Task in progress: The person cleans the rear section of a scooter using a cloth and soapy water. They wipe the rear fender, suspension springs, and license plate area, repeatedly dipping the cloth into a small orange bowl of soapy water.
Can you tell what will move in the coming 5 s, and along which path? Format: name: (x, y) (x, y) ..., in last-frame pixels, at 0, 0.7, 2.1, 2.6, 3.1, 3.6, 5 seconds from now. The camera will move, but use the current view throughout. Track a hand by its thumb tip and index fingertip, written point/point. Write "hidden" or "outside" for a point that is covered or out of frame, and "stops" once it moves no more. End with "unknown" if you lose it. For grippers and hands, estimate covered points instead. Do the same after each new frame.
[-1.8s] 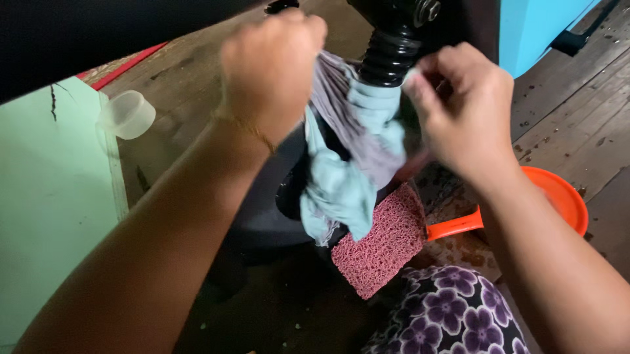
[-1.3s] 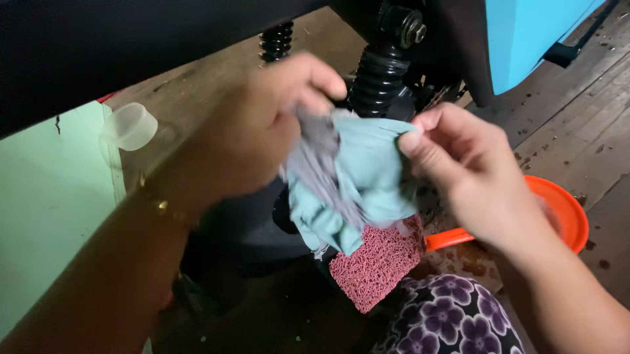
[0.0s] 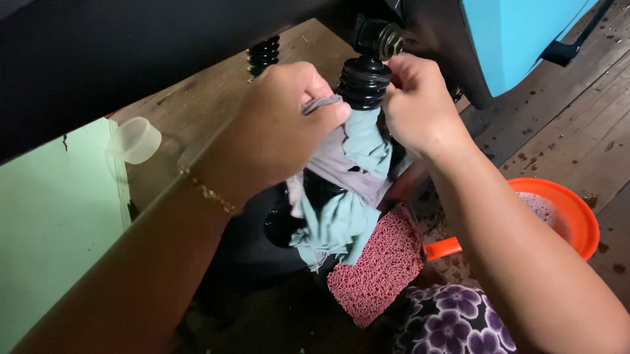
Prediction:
teal and grey cloth: (343, 185) (335, 173) (342, 164) (352, 171) (354, 166) (345, 167) (316, 261)
left hand: (338, 112)/(326, 113) (312, 107)/(310, 118) (329, 74)/(324, 86) (339, 54)/(339, 48) (347, 74)/(338, 80) (312, 70)/(306, 75) (341, 333)/(330, 309)
right hand: (377, 86)/(364, 81) (397, 93)/(396, 105) (399, 71)/(396, 77) (397, 85)/(402, 97) (400, 63)/(392, 66) (399, 117)/(404, 125) (342, 282)/(328, 242)

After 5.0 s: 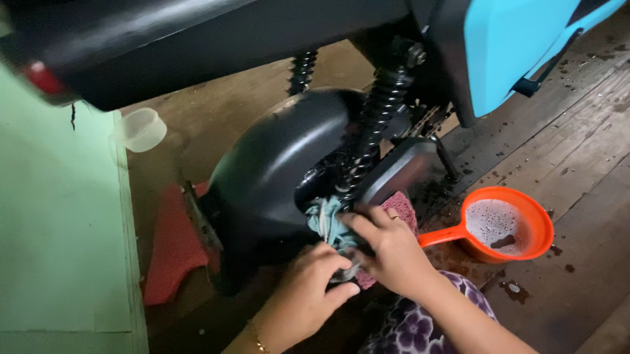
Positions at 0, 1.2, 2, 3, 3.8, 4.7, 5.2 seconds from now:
teal and grey cloth: (335, 231) (489, 230) (529, 189) (487, 216) (537, 193) (548, 202) (527, 182)
left hand: (355, 289)/(346, 269) (497, 268)/(483, 260) (489, 251)/(484, 248) (492, 232)/(489, 231) (549, 184)/(536, 186) (556, 185)/(533, 193) (539, 165)/(531, 186)
right hand: (352, 254)/(344, 218) (492, 232)/(485, 222) (532, 162)/(532, 162) (489, 224)/(487, 214) (556, 196)/(546, 177) (558, 185)/(523, 193) (541, 176)/(516, 183)

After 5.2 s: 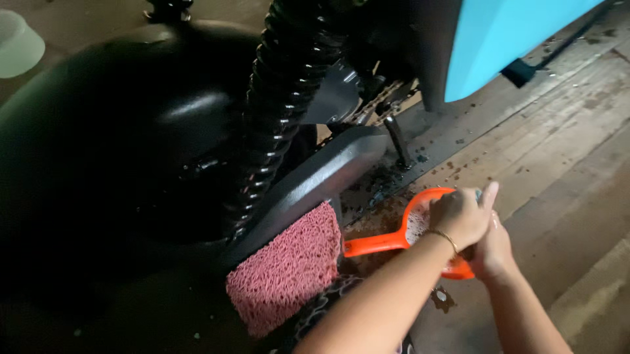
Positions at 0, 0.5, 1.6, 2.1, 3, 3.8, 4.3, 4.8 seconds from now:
teal and grey cloth: (478, 200) (490, 238) (30, 195) outside outside (23, 212) outside outside
left hand: (498, 186)/(482, 205) (499, 255)/(492, 215) outside outside outside outside outside outside
right hand: (496, 197)/(467, 196) (510, 207)/(504, 185) outside outside outside (39, 261)/(31, 241) outside (25, 266)/outside

